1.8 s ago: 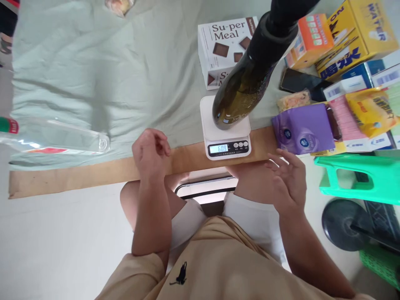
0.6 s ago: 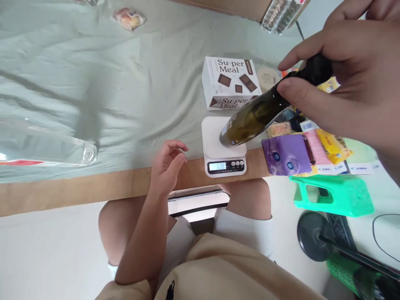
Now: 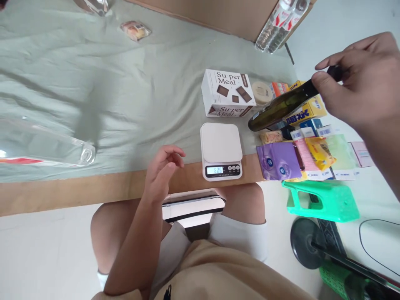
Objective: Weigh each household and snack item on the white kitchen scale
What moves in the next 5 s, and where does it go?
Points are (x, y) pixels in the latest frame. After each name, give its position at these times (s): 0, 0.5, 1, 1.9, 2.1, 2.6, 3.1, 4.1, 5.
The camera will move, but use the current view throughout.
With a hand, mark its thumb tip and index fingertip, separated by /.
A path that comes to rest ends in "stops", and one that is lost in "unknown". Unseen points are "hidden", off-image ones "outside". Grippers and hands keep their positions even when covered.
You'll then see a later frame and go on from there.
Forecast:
clear bottle with white cap and red label: (34, 146) (34, 146) (18, 145) (248, 138) (247, 133) (245, 129) (245, 129) (242, 133) (195, 89)
left hand: (174, 161)/(181, 155) outside/(36, 174) outside/(22, 161) (223, 168)/(234, 143) (227, 166)/(233, 138) (204, 149)/(202, 147) (182, 157)/(186, 171) (247, 151)/(239, 120) (208, 104)/(193, 84)

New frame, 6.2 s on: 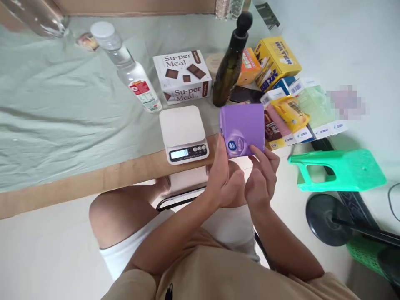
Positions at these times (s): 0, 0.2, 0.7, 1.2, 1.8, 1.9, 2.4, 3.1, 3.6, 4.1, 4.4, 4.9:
purple tissue pack: (242, 129) (196, 119) (176, 122) (176, 122) (174, 121) (175, 122) (69, 161) (66, 171) stops
brown cocoa snack packet: (271, 127) (271, 127) (271, 127) (271, 127) (271, 127) (271, 127) (271, 127) (271, 127) (267, 121) (261, 130) (213, 130) (178, 128)
left hand: (240, 171)/(226, 130) (186, 162)/(178, 120) (105, 130)/(124, 136) (137, 143)/(146, 151) (144, 143)/(156, 128) (145, 147)/(155, 126) outside/(24, 169) (127, 175)/(135, 163) (272, 130)/(274, 127) (251, 128)/(261, 135) (213, 140)/(217, 134) (176, 127)/(177, 142)
right hand: (253, 169)/(251, 148) (213, 159)/(206, 139) (227, 122)/(219, 108) (216, 131)/(206, 118) unknown

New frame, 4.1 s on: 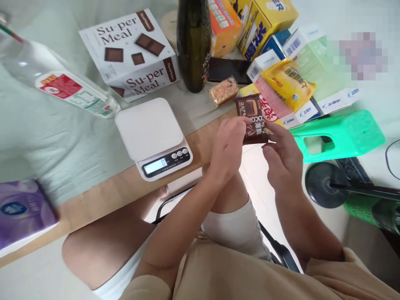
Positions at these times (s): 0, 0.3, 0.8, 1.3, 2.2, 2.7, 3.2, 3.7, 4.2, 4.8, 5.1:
purple tissue pack: (25, 213) (25, 213) (25, 213) (25, 213) (25, 213) (25, 213) (25, 213) (20, 217) (73, 189) (50, 199) (50, 199)
brown cocoa snack packet: (252, 118) (188, 132) (141, 138) (135, 143) (139, 143) (136, 148) (110, 174) (88, 196) (102, 189) (97, 184) (97, 184)
left hand: (239, 120)/(253, 127) (186, 153)/(194, 138) (131, 140)/(142, 160) (66, 155)/(95, 156) (114, 178)/(122, 182) (95, 202)/(105, 209) outside outside (22, 215)/outside (69, 248)/(60, 246) (218, 177)/(223, 166)
right hand: (260, 147)/(264, 125) (198, 154)/(198, 135) (158, 156)/(154, 138) (199, 145)/(192, 133) (154, 151)/(157, 129) (152, 157)/(137, 135) unknown

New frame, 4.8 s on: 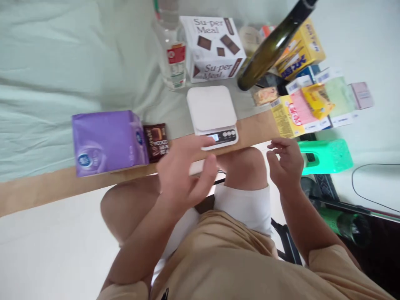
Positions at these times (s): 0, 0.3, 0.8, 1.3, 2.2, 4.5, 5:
yellow soap packet: (317, 100) (317, 100) (317, 95) (296, 104) (217, 107) (181, 133) (174, 137)
left hand: (210, 154)/(219, 145) (274, 146)/(276, 140) (331, 108)/(327, 99) (297, 120)/(293, 112) (219, 102)/(218, 122) unknown
right hand: (266, 152)/(270, 143) (306, 146)/(315, 136) (319, 114)/(321, 104) (291, 129)/(294, 112) (220, 120)/(214, 109) (177, 145)/(173, 129) (175, 134)/(173, 122)

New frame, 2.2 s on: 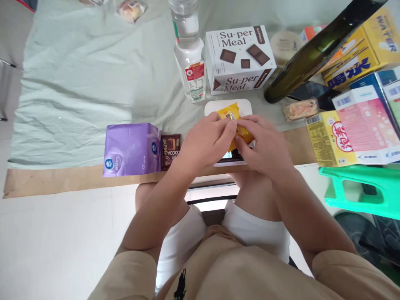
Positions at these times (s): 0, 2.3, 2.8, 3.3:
yellow soap packet: (233, 123) (193, 146) (185, 150) (191, 146)
right hand: (236, 137)/(230, 125) (188, 156)/(187, 140) (186, 147)/(187, 135) (263, 140)/(259, 132)

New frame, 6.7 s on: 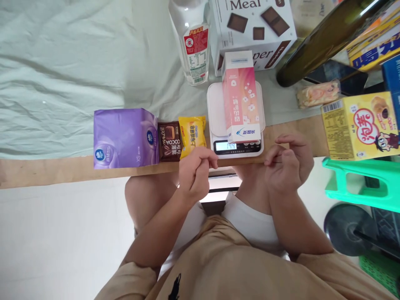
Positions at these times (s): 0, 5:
left hand: (206, 157)/(218, 166) outside
right hand: (284, 149)/(274, 143) outside

